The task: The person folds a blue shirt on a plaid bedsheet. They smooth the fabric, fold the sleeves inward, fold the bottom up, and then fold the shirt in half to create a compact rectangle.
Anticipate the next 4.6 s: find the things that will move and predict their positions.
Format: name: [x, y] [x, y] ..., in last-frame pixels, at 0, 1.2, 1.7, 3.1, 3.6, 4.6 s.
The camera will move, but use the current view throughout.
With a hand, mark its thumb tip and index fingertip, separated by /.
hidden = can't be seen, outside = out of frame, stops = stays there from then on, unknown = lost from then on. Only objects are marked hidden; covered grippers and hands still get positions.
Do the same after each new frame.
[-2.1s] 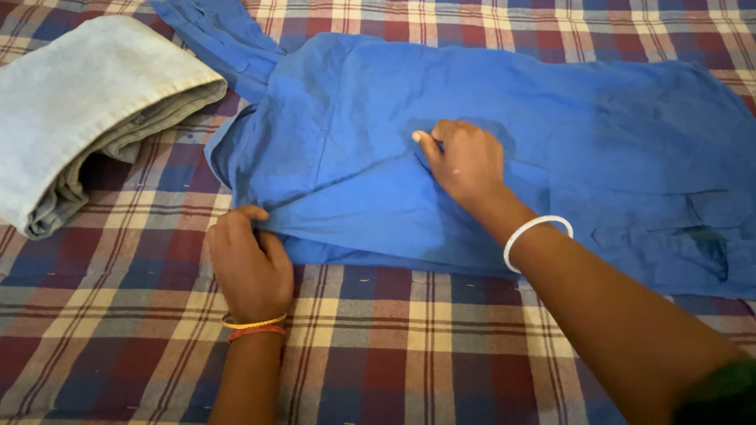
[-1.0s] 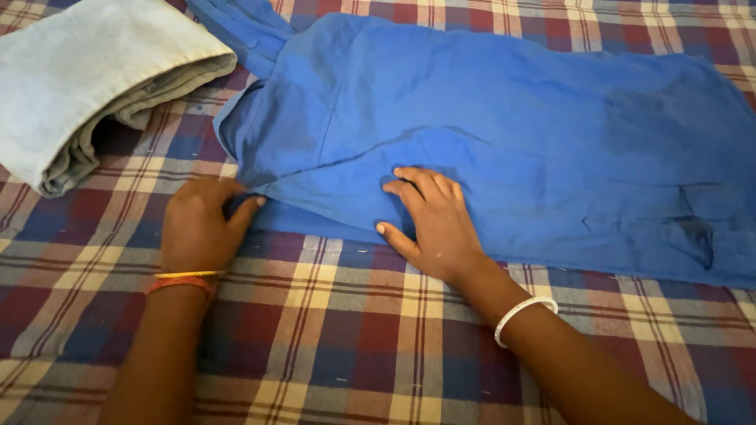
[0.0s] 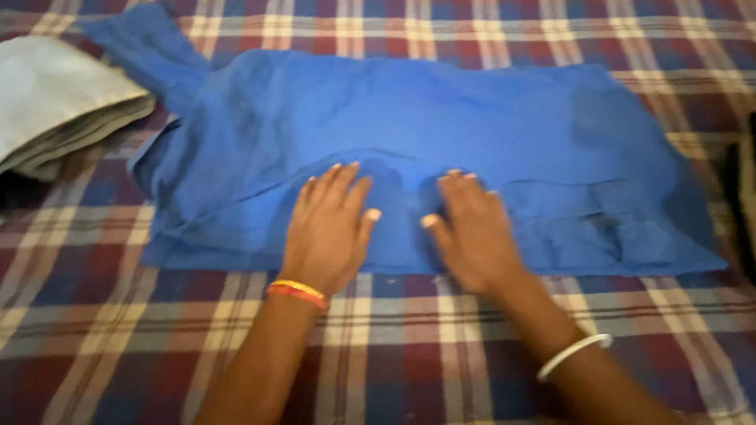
blue long-sleeved shirt: [408, 163] [408, 163] [408, 163] [422, 161] [419, 160] [447, 199]
left hand: [373, 216]/[364, 182] [389, 197]/[362, 157] [320, 188]/[305, 148] [274, 258]/[285, 233] [273, 250]/[280, 232] [239, 282]/[269, 258]
right hand: [428, 221]/[444, 178] [575, 211]/[605, 178] [579, 206]/[611, 174] [588, 269]/[589, 220] [585, 263]/[577, 228] [682, 295]/[644, 260]

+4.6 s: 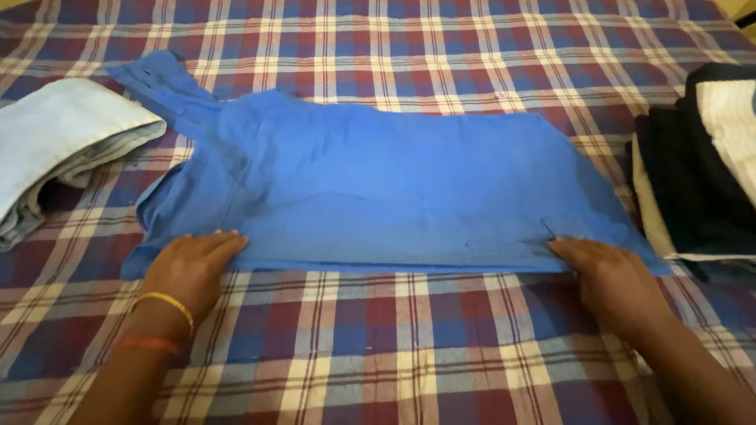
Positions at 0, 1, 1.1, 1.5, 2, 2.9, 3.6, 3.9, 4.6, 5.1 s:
blue long-sleeved shirt: [390, 187] [400, 241] [399, 242] [395, 239] [395, 239] [395, 239] [395, 239] [394, 236] [403, 242] [399, 245]
left hand: [212, 258]/[240, 238] [217, 346]/[233, 302] [227, 343]/[232, 299] [347, 270]/[333, 231] [272, 276]/[270, 240] [226, 268]/[197, 236] [217, 245]/[189, 231] [157, 192]/[149, 189] [154, 215]/[154, 207] [308, 226]/[292, 192]
right hand: [585, 268]/[556, 241] [608, 345]/[576, 304] [600, 354]/[581, 307] [494, 285]/[506, 242] [520, 291]/[537, 251] [527, 289]/[544, 250] [525, 289]/[542, 250] [526, 292]/[544, 252] [525, 295]/[540, 254] [512, 280]/[530, 243]

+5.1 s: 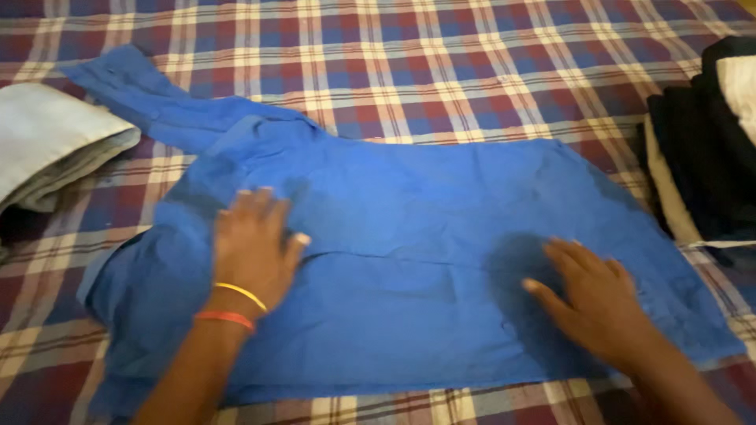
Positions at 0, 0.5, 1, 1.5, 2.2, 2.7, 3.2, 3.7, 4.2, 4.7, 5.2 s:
left hand: [302, 241]/[281, 204] [342, 238]/[312, 200] [402, 208]/[382, 171] [401, 208]/[382, 170] [400, 207]/[382, 169] [399, 206]/[381, 169] [398, 203]/[380, 165] [389, 198]/[376, 165] [366, 206]/[359, 165] [281, 218]/[268, 173] [262, 199]/[240, 162]
right hand: [532, 288]/[547, 245] [506, 218]/[524, 178] [430, 229]/[436, 188] [495, 211]/[506, 172] [554, 206]/[575, 171] [512, 180]/[527, 145] [460, 210]/[467, 169] [406, 216]/[425, 175] [410, 212]/[425, 172] stops

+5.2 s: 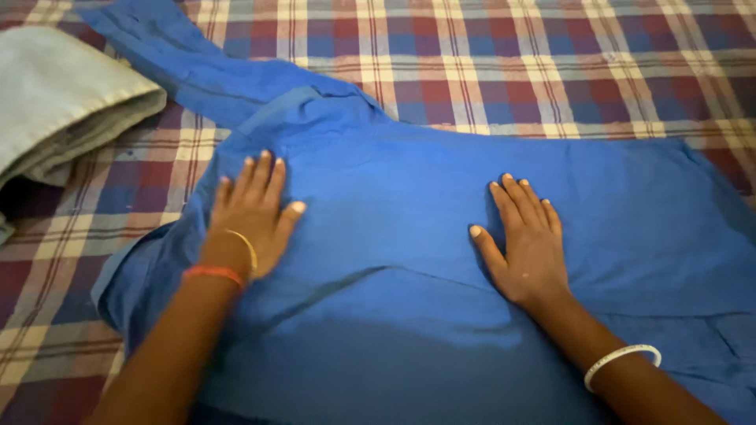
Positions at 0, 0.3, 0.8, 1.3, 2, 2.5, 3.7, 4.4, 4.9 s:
left hand: [300, 203]/[276, 157] [275, 188]/[249, 146] [343, 190]/[317, 138] [422, 191]/[388, 150] [460, 220]/[444, 172] [458, 223]/[444, 176] [457, 223]/[442, 174] [343, 179]/[318, 137] [445, 191]/[432, 145]
right hand: [476, 230]/[497, 185] [476, 230]/[497, 184] [477, 230]/[498, 184] [474, 232]/[497, 187] [651, 199]/[699, 173] [497, 217]/[518, 169] [659, 180]/[717, 170] [514, 233]/[540, 188] [514, 231]/[541, 186]

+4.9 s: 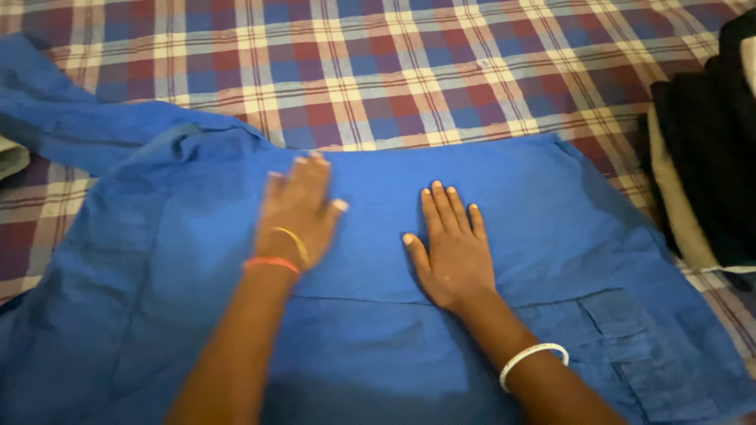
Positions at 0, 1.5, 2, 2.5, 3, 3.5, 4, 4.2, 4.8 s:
left hand: [341, 204]/[324, 159] [266, 354]/[238, 299] [198, 371]/[150, 330] [276, 365]/[247, 309] [91, 411]/[39, 358] [101, 408]/[34, 349] outside/[104, 372] outside/[101, 369] [205, 395]/[165, 347]
right hand: [408, 235]/[430, 189] [461, 359]/[476, 291] [534, 331]/[556, 281] [412, 396]/[420, 323] [410, 390]/[417, 319] [411, 389]/[419, 318] [412, 385]/[421, 315] [412, 385]/[419, 317] [408, 396]/[416, 325]

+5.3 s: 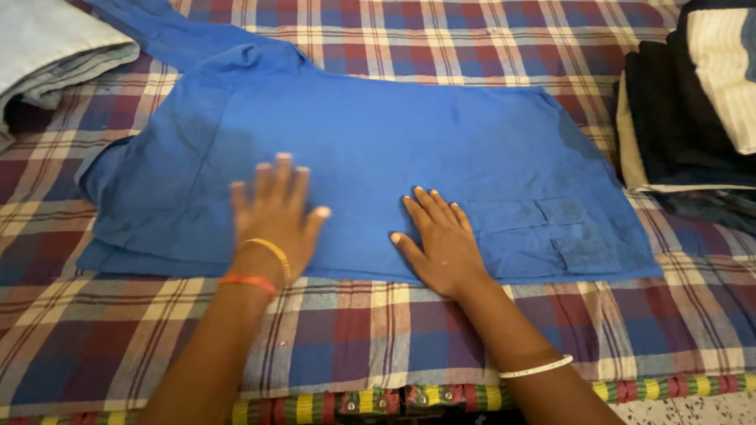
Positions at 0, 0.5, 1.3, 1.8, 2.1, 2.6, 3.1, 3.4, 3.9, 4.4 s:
left hand: [318, 213]/[298, 173] [309, 207]/[291, 173] [329, 213]/[311, 179] [332, 214]/[313, 179] [324, 213]/[309, 178] [370, 215]/[352, 173] [354, 211]/[337, 175] [408, 237]/[396, 195] [370, 223]/[354, 184] [372, 202]/[357, 164]
right hand: [395, 236]/[408, 195] [522, 233]/[545, 197] [582, 229]/[588, 209] [588, 197]/[605, 180] [505, 233]/[528, 197] [507, 234]/[531, 198] [508, 232]/[532, 195] [436, 248]/[450, 203] [470, 241]/[489, 200] [419, 222]/[430, 180]

